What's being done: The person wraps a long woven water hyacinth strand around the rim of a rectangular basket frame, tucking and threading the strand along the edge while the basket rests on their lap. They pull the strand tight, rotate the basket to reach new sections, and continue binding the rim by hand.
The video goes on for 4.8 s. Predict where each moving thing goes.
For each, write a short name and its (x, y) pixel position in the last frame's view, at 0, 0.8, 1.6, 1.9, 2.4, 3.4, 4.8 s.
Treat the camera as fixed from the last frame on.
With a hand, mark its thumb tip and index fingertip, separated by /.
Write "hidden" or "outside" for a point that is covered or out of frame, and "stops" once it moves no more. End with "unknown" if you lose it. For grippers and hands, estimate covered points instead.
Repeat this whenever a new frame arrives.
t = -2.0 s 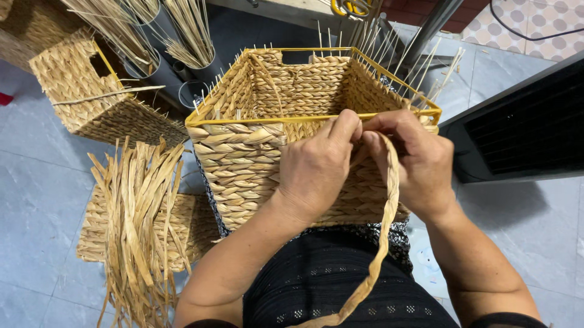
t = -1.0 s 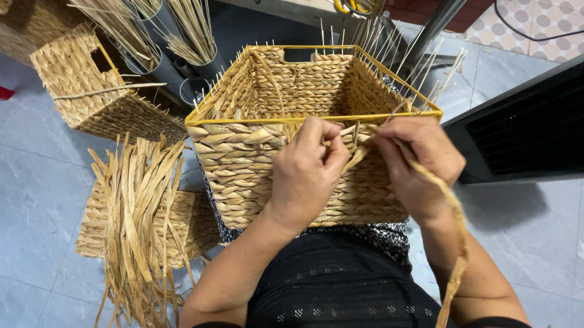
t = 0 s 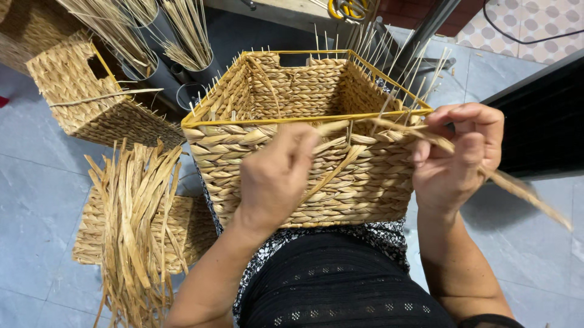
long twisted water hyacinth strand: (447, 146) (239, 127) (421, 43) (379, 35) (472, 108) (450, 215) (483, 164)
left hand: (316, 140)/(313, 135) (141, 125)/(123, 124) (352, 177)/(337, 157) (337, 150)/(330, 139) (327, 124)/(322, 127) (341, 122)/(340, 127) (357, 134)/(356, 127)
right hand: (478, 140)/(459, 123) (396, 139)/(393, 128) (342, 132)/(340, 121) (336, 113)/(332, 100) (364, 135)/(363, 125) (339, 119)/(327, 119) (439, 62)/(446, 31)

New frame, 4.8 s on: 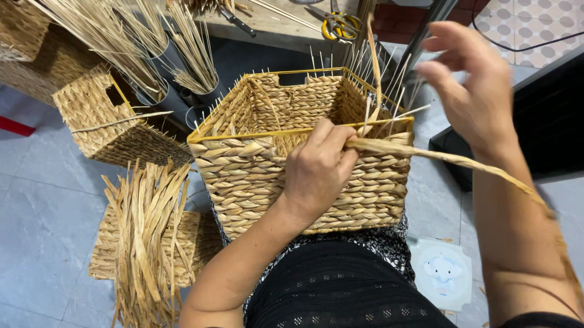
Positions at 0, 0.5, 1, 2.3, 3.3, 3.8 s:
long twisted water hyacinth strand: (474, 166) (408, 230) (360, 238) (345, 242) (426, 215) (472, 171)
left hand: (352, 143)/(351, 137) (349, 148)/(348, 144) (354, 151)/(355, 139) (346, 160)/(357, 151) (356, 145)/(362, 132) (362, 138)/(362, 132)
right hand: (425, 73)/(428, 44) (370, 149)/(362, 132) (373, 156)/(379, 150) (392, 189)/(375, 163) (418, 181)/(404, 182) (376, 166)/(372, 159)

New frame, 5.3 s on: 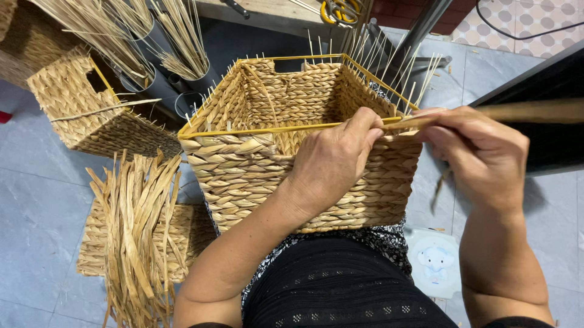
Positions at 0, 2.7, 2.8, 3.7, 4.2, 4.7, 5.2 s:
woven basket with yellow wire rim: (299, 146) (326, 142) (324, 142) (300, 151) stops
long twisted water hyacinth strand: (493, 114) hidden hidden (435, 122) stops
flat dried water hyacinth strip: hidden (139, 159) (129, 160) (424, 203) (485, 177) (413, 185) (414, 151)
left hand: (382, 132)/(376, 125) (140, 178)/(138, 173) (132, 179)/(130, 174) (287, 249)/(291, 228) (370, 220)/(376, 189) (399, 196)/(398, 175) (360, 152)/(361, 134)
right hand: (428, 131)/(426, 119) (439, 165)/(447, 135) unknown

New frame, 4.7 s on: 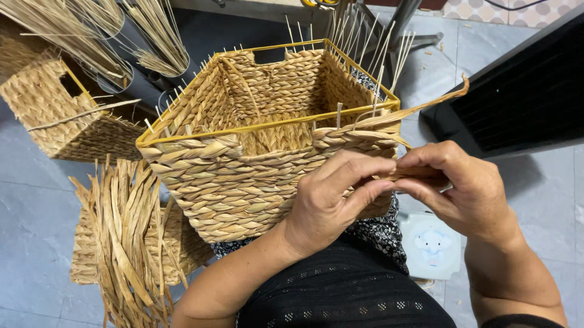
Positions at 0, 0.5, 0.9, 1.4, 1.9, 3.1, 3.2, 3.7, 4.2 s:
long twisted water hyacinth strand: (415, 109) (415, 109) (392, 128) (428, 109) (431, 111) (434, 215) (434, 219) (420, 198) (422, 192)
flat dried water hyacinth strip: (401, 173) (400, 138) (381, 144) (376, 165) (378, 150) (457, 145) (464, 119) (400, 130) (398, 124)
left hand: (387, 187)/(384, 165) (344, 143)/(343, 124) (348, 149)/(356, 133) (344, 161)/(351, 150) (353, 129)/(349, 120) (354, 129)/(357, 124) (357, 128)/(357, 122) (373, 132)/(381, 124) (370, 136)/(366, 109)
right hand: (397, 183)/(408, 159) (416, 133)/(425, 127) (384, 130)/(389, 117) (367, 138)/(364, 117) (383, 166)/(400, 147) (382, 133)/(385, 124) (391, 137)/(389, 129) (405, 133)/(416, 122) (415, 122)/(423, 117)

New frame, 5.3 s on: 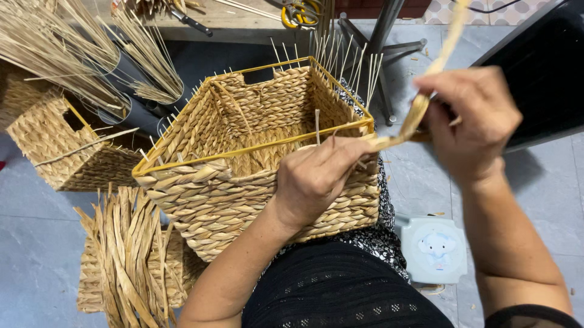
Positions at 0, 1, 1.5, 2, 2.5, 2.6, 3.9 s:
long twisted water hyacinth strand: (420, 105) (387, 146) (377, 137) (416, 148) (416, 148) (416, 148) (403, 177)
flat dried water hyacinth strip: (388, 141) (475, 118) (298, 196) (321, 179) (357, 136) (355, 136) (363, 107)
left hand: (365, 154)/(367, 144) (356, 151)/(360, 136) (356, 154)/(354, 136) (313, 133)/(305, 98) (334, 149)/(340, 129) (332, 161)/(329, 139) (346, 146)/(332, 141)
right hand: (417, 99)/(414, 87) (382, 119)/(383, 108) (385, 108)/(399, 98) (415, 105)/(403, 98) (456, 89)/(448, 86) (460, 95)/(454, 87) (370, 84)/(375, 93)

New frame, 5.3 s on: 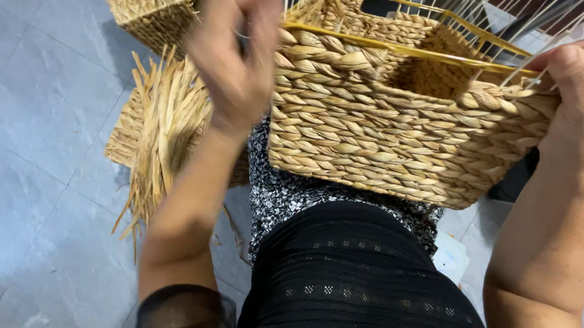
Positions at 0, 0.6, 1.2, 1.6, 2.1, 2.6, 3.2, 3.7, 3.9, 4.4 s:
woven basket with yellow wire rim: (401, 105) (372, 102) (355, 98) (345, 102) (346, 111) (363, 90) (404, 97) (416, 91) (417, 85) (419, 82)
long twisted water hyacinth strand: hidden hidden (480, 132) (475, 103) (468, 53) (375, 108) (346, 145) (338, 115) (340, 115) (342, 110)
flat dried water hyacinth strip: hidden hidden (495, 114) (511, 78) (538, 11) (360, 46) (328, 100) (331, 79) (330, 80) (345, 67)
left hand: (288, 31)/(285, 2) (444, 155)/(508, 135) (464, 105)/(495, 79) (493, 114)/(495, 89) (391, 19)/(376, 1) (293, 27)/outside (270, 47)/(278, 43) (296, 66)/(295, 50) (301, 63)/(295, 53) (298, 58)/(299, 47)
right hand: (555, 60)/(539, 76) (500, 147)/(521, 133) (495, 145)/(508, 133) (476, 101)/(482, 91) (468, 99)/(478, 85) (488, 119)/(487, 115) (539, 147)/(543, 154) (546, 129)/(555, 132) (515, 111)/(511, 109) (338, 75)/(325, 54)

